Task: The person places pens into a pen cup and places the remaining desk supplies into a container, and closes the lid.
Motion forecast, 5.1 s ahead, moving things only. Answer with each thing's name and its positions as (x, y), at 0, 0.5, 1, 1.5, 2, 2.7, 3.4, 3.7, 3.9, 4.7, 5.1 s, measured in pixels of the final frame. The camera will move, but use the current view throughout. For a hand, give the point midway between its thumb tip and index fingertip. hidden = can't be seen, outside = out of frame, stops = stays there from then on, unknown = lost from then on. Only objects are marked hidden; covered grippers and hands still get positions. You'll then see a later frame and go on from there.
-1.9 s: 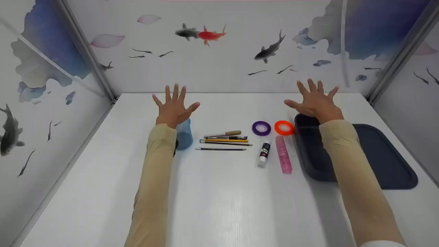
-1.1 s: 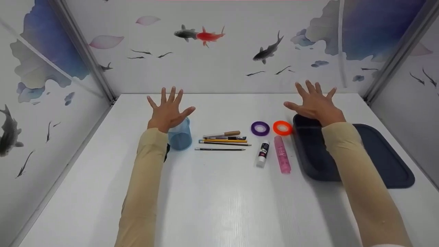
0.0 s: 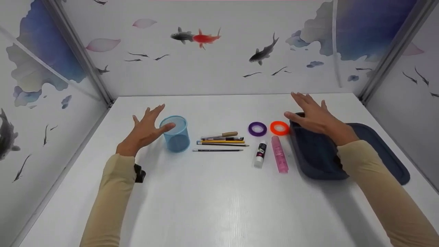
black pencil with eraser: (218, 150) (218, 150) (218, 150) (218, 150) (218, 150) (218, 150) (217, 150) (217, 151) (217, 152) (217, 143) (217, 138)
left hand: (173, 116) (173, 121) (175, 123) (175, 127) (175, 129) (178, 130) stops
right hand: (290, 106) (283, 112) (263, 122) (245, 134) (237, 141) (234, 148) (236, 151) (236, 152) (235, 152) (234, 136) (230, 125)

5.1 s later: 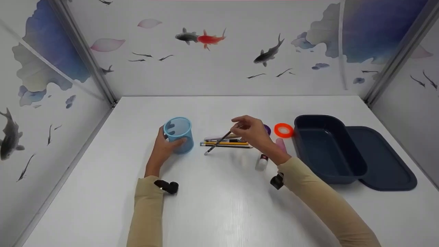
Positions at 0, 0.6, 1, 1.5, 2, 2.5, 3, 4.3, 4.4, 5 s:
black pencil with eraser: (221, 140) (215, 134) (207, 120) (201, 112) (195, 110) (189, 122) (187, 129) stops
right hand: (235, 127) (226, 114) (219, 101) (213, 93) (208, 92) (203, 105) (200, 112) (215, 122) (218, 123) (235, 130)

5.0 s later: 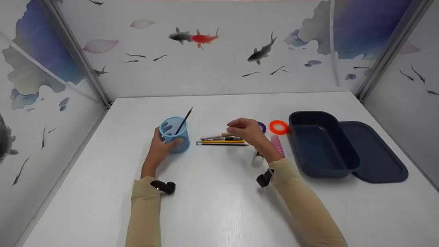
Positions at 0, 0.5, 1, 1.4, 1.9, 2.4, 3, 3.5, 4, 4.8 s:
black pencil with eraser: (222, 145) (222, 145) (222, 145) (223, 145) (223, 145) (222, 143) (218, 134) (217, 137) (208, 122) (198, 105)
right hand: (231, 128) (243, 133) (242, 140) (242, 143) (242, 145) (242, 142) (233, 125) (229, 115) (220, 102) (212, 87)

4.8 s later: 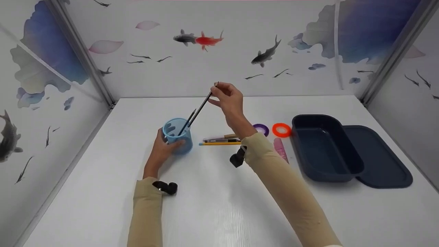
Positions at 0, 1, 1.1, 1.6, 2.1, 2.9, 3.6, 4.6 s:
black pencil with eraser: (202, 107) (188, 126) stops
right hand: (216, 89) (202, 109) (201, 111) (201, 112) (204, 115) (223, 127) (237, 136) (244, 142)

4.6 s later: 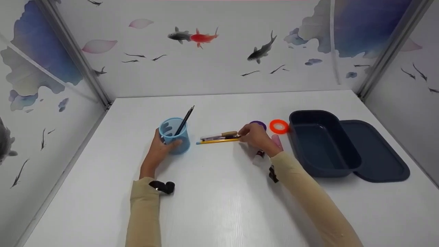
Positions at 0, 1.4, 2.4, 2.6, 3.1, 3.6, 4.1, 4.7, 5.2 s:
yellow pencil: (220, 141) (220, 140) (215, 131) (214, 124) (207, 114) (195, 110) (191, 116) (186, 124) (185, 126)
right hand: (241, 139) (240, 139) (229, 111) (227, 104) (223, 93) (215, 90) (208, 98) (198, 107) (194, 115)

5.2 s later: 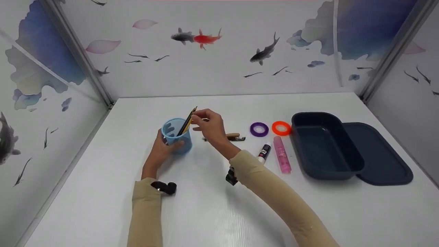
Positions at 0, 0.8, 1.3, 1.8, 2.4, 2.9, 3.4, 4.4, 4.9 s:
clear pen with black cap: (230, 139) (230, 139) (230, 139) (230, 139) (224, 139) (226, 143) (225, 141) (226, 134) (213, 124)
right hand: (197, 116) (215, 120) (228, 127) (238, 133) (243, 139) (245, 143) (244, 142) (232, 120) (223, 108)

